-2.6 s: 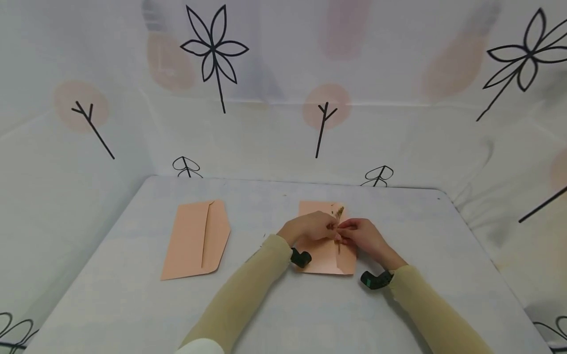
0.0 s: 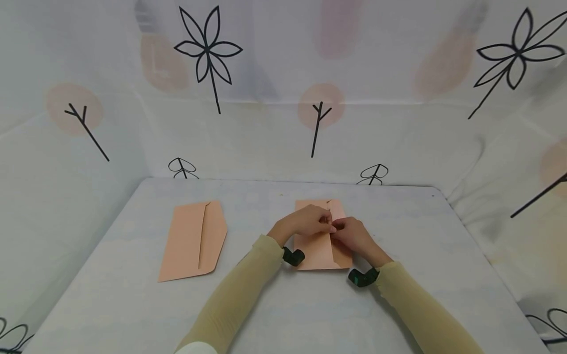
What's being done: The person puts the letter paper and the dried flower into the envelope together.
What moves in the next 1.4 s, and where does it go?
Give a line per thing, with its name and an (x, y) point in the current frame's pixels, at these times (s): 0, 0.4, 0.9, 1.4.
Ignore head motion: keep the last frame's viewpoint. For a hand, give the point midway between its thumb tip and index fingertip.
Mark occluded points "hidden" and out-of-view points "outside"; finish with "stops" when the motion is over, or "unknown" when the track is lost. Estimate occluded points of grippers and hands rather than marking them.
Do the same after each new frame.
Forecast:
right hand: (337, 232) (338, 223) stops

